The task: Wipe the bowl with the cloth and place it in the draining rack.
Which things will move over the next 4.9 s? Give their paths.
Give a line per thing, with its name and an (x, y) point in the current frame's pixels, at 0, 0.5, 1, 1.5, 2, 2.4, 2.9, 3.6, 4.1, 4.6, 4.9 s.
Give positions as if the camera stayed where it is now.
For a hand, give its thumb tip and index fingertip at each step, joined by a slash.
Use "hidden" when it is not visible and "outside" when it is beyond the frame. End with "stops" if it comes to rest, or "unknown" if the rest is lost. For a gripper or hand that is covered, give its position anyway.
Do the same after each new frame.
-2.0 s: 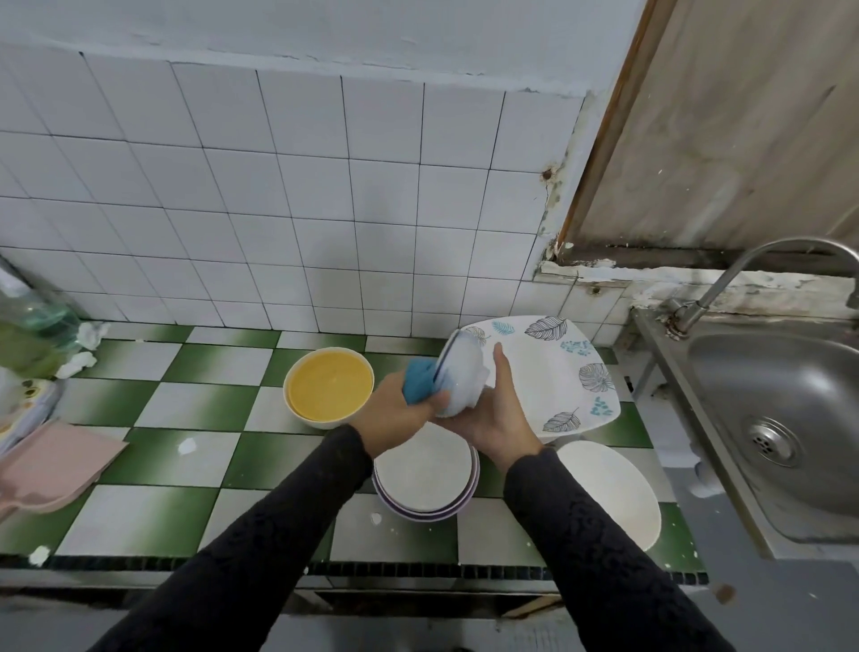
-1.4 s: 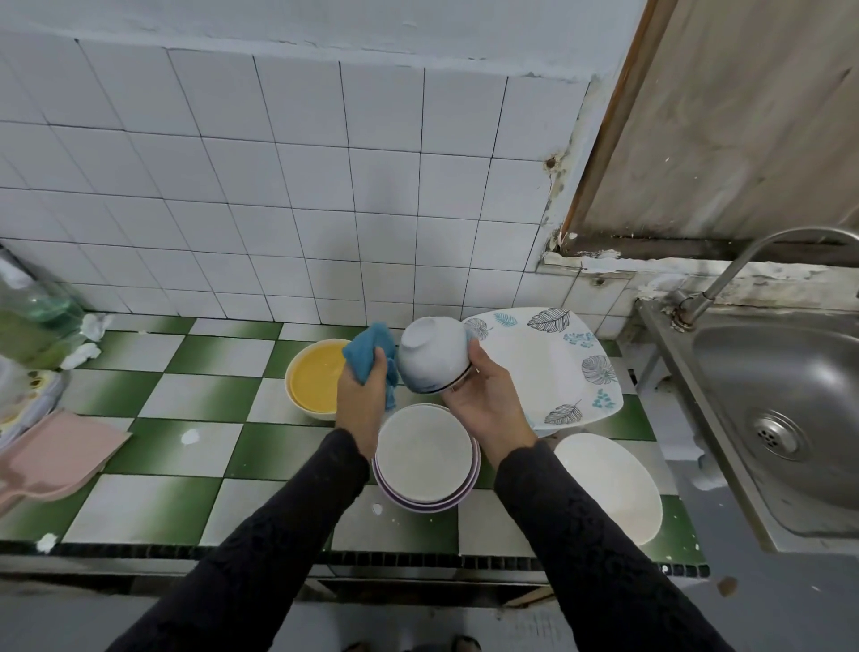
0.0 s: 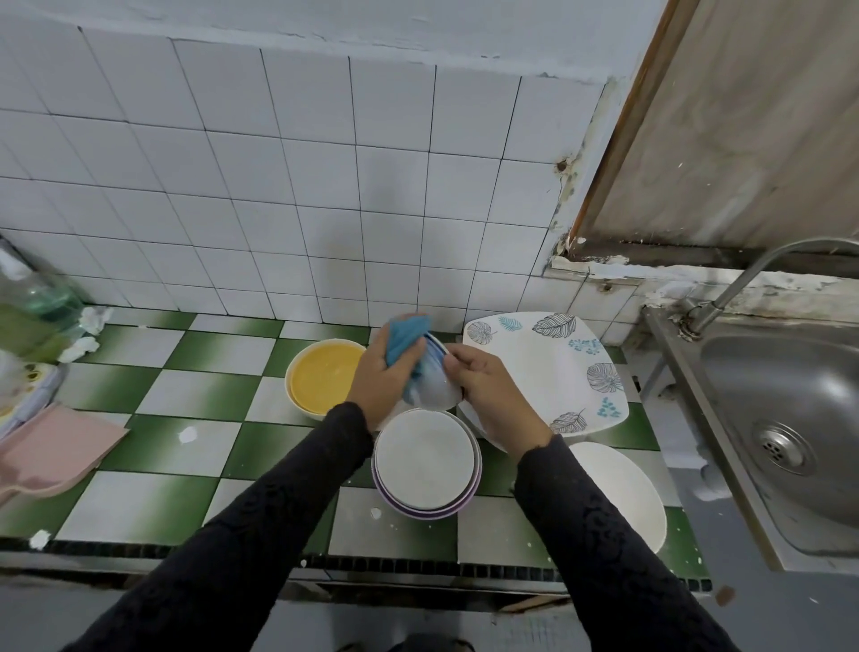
blue cloth: (405, 337) (406, 362) (416, 351) (424, 352) (404, 338) (395, 366) (405, 360) (418, 391) (461, 353) (774, 425) outside
small white bowl with blue stripes: (434, 374) (439, 343) (440, 342) (440, 365) (424, 372) (448, 368) (435, 369) (429, 382) (520, 394) outside outside
left hand: (423, 336)/(422, 323) (428, 366)/(406, 325) (430, 359)/(426, 318) (437, 369)/(439, 325) (423, 337)/(422, 319) (408, 341)/(421, 341) (409, 335)/(422, 334) (424, 394)/(432, 389) (477, 358)/(468, 335) (768, 438)/(781, 403) outside
right hand: (441, 350)/(423, 351) (454, 338)/(448, 330) (437, 346)/(429, 345) (462, 328)/(422, 340) (442, 350)/(426, 356) (473, 371)/(461, 358) (447, 339)/(417, 350) (453, 357)/(417, 371) (534, 377)/(523, 372) (857, 467)/outside outside

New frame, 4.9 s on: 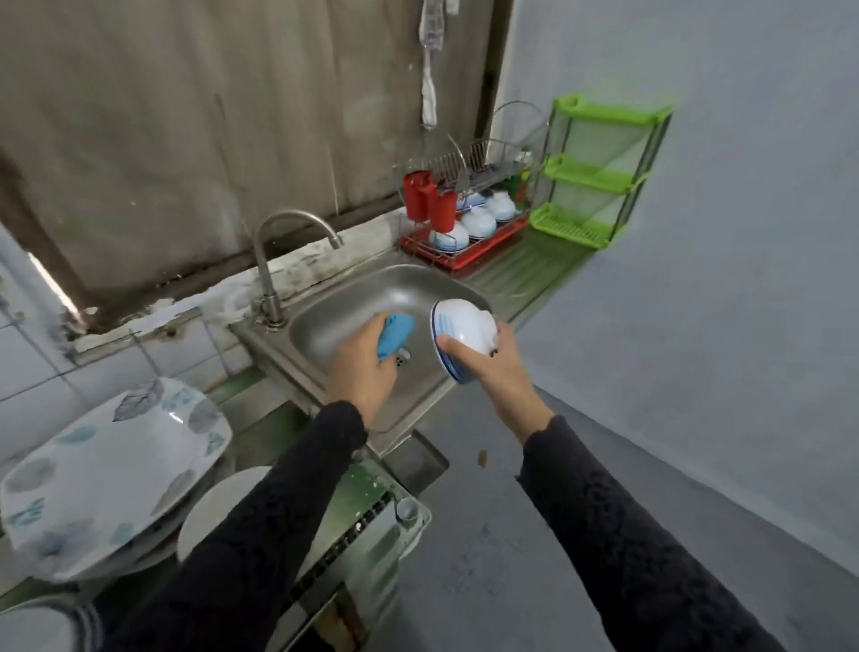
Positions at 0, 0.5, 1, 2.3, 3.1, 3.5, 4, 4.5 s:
blue cloth: (395, 335) (503, 285) (535, 226) (484, 216) (475, 220) (477, 217) (479, 220) (494, 227)
small white bowl with blue stripes: (464, 339) (570, 291) (590, 223) (495, 212) (462, 211) (457, 210) (444, 212) (444, 212)
left hand: (386, 353)/(391, 319) (492, 300)/(501, 272) (534, 238)/(536, 222) (487, 231)/(478, 206) (482, 237)/(471, 212) (483, 237)/(473, 210) (484, 237)/(475, 212) (498, 242)/(489, 218)
right hand: (442, 339)/(479, 315) (549, 295)/(580, 278) (575, 231)/(596, 221) (496, 219)/(494, 200) (469, 217)/(476, 202) (470, 215)/(476, 207) (485, 219)/(484, 210) (505, 228)/(495, 210)

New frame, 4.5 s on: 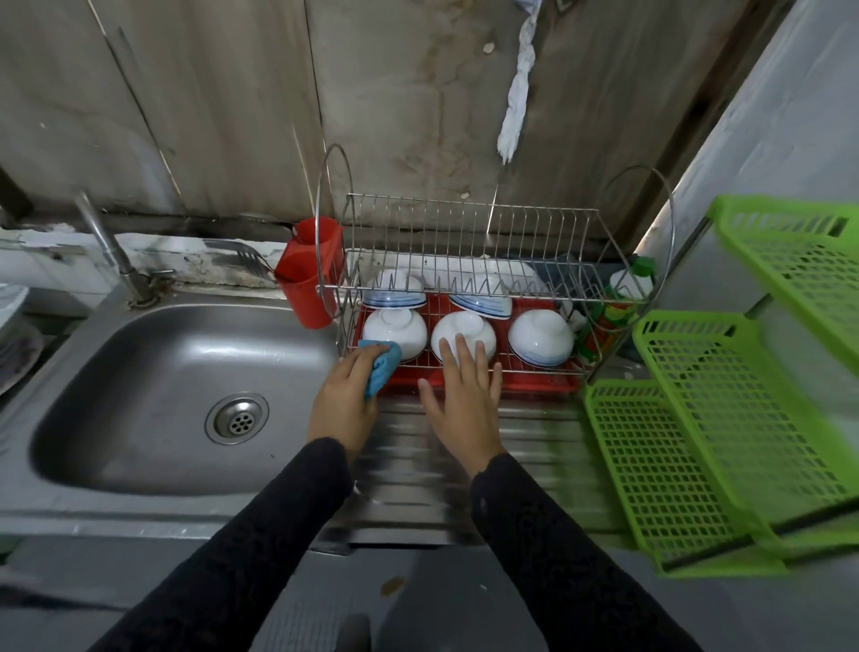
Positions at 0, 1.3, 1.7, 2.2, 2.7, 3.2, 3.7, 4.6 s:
blue cloth: (383, 366) outside outside outside outside outside outside outside
left hand: (370, 393)/(382, 346) outside outside outside outside outside outside outside
right hand: (423, 377)/(446, 338) (8, 479)/(42, 421) outside outside outside outside outside outside

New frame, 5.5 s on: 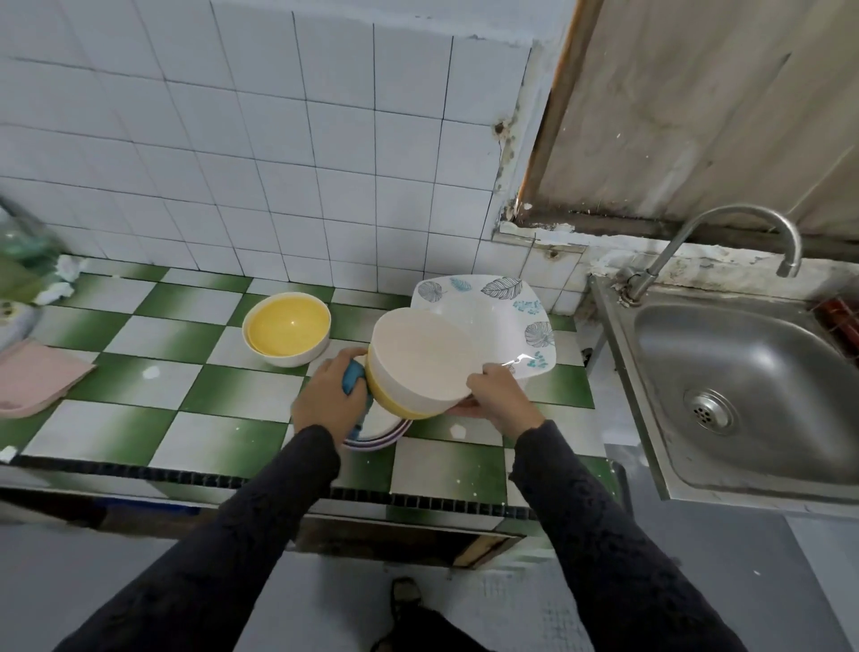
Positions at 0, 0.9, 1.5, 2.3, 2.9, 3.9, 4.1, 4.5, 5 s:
blue cloth: (353, 378) (303, 402) (311, 423) (302, 415) (299, 415) (302, 432) (293, 414) (282, 349) (270, 335)
large cream bowl: (423, 359) (369, 339) (365, 355) (355, 356) (352, 356) (339, 338) (334, 342) (323, 315) (298, 285)
yellow bowl: (401, 401) (353, 380) (358, 412) (358, 409) (354, 405) (362, 400) stops
left hand: (359, 376)/(363, 349) (339, 374)/(331, 327) (340, 394)/(328, 341) (339, 394)/(337, 342) (337, 392)/(331, 341) (327, 400)/(319, 361) (299, 377)/(300, 370) (277, 321)/(279, 319) (280, 320)/(269, 299)
right hand: (466, 389)/(458, 379) (402, 372)/(404, 368) (401, 390)/(402, 384) (342, 364)/(405, 341) (331, 365)/(397, 355) (329, 342)/(358, 370) (327, 351)/(360, 371) (299, 349)/(355, 332) (319, 286)/(380, 268)

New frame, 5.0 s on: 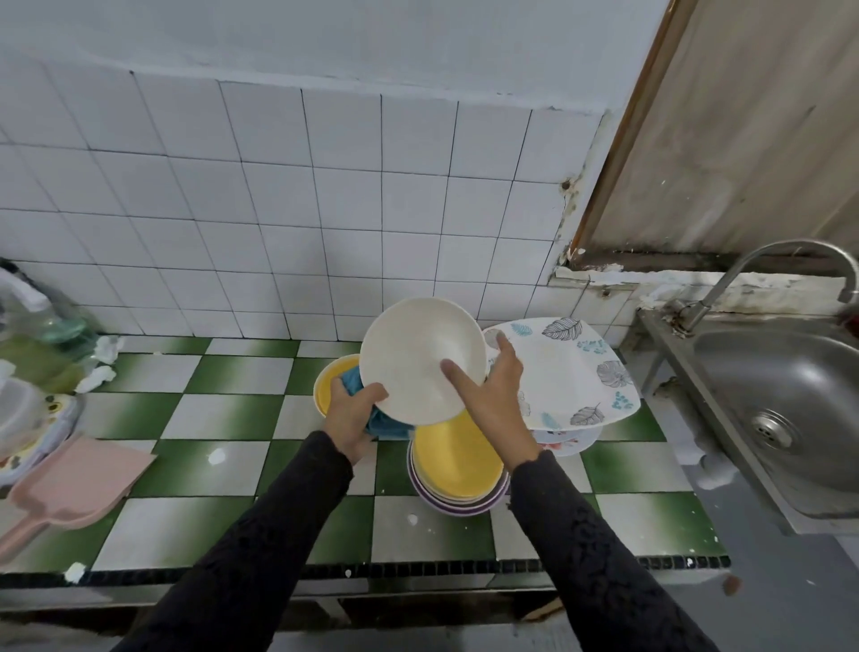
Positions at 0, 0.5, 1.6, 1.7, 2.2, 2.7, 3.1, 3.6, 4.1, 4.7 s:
blue cloth: (376, 410) (377, 389) (405, 380) (404, 380) (453, 347) (525, 368) (469, 363) (497, 376) (480, 376) (428, 312)
large cream bowl: (423, 360) (459, 364) (493, 367) (492, 365) (487, 366) (485, 354) (485, 355) (473, 352) (456, 348) (456, 352)
left hand: (389, 394)/(366, 371) (378, 372)/(378, 368) (405, 376)/(399, 370) (405, 376)/(397, 367) (457, 382)/(461, 339) (533, 372)/(534, 360) (488, 393)/(475, 352) (508, 385)/(509, 385) (495, 355)/(507, 347) (426, 289)/(435, 294)
right hand: (443, 359)/(489, 332) (493, 373)/(497, 362) (518, 386)/(527, 337) (514, 383)/(526, 336) (506, 359)/(497, 362) (553, 331)/(486, 355) (533, 341)/(475, 357) (524, 338)/(472, 350) (494, 331)/(466, 342) (495, 338)/(451, 347)

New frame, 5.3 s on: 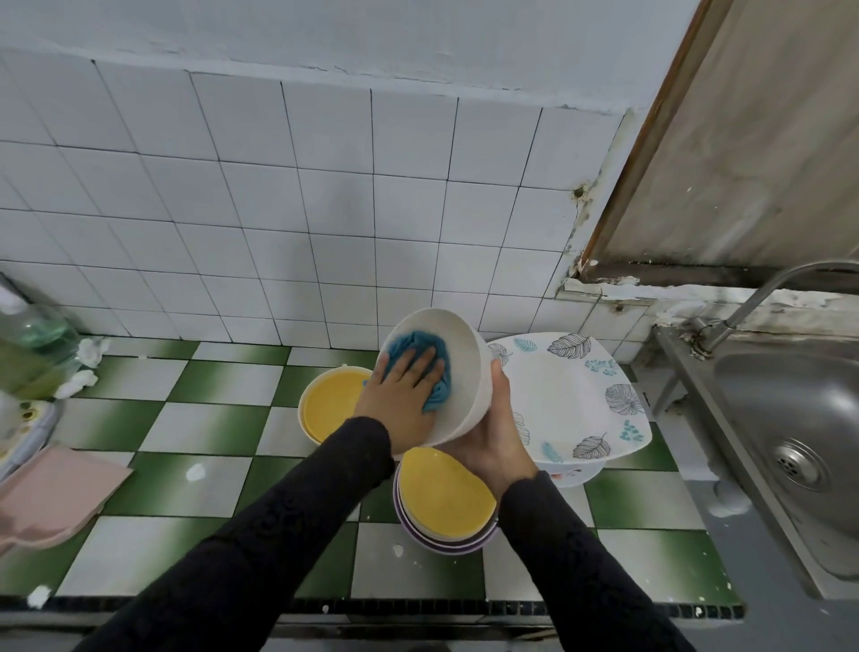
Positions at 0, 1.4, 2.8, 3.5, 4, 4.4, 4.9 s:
blue cloth: (419, 367) (462, 414) (437, 426) (373, 408) (439, 343) (442, 345) (383, 346)
large cream bowl: (435, 378) (442, 383) (449, 381) (451, 362) (447, 396) (457, 398) (440, 393)
left hand: (439, 403)/(440, 356) (476, 408)/(479, 429) (465, 436)/(461, 420) (368, 386)/(376, 379) (455, 370)/(457, 322) (456, 368)/(461, 327) (387, 329)/(409, 335)
right hand: (483, 358)/(429, 368) (489, 366)/(454, 366) (504, 370)/(454, 379) (511, 362)/(487, 345) (449, 366)/(433, 381) (470, 360)/(450, 374) (500, 354)/(473, 350)

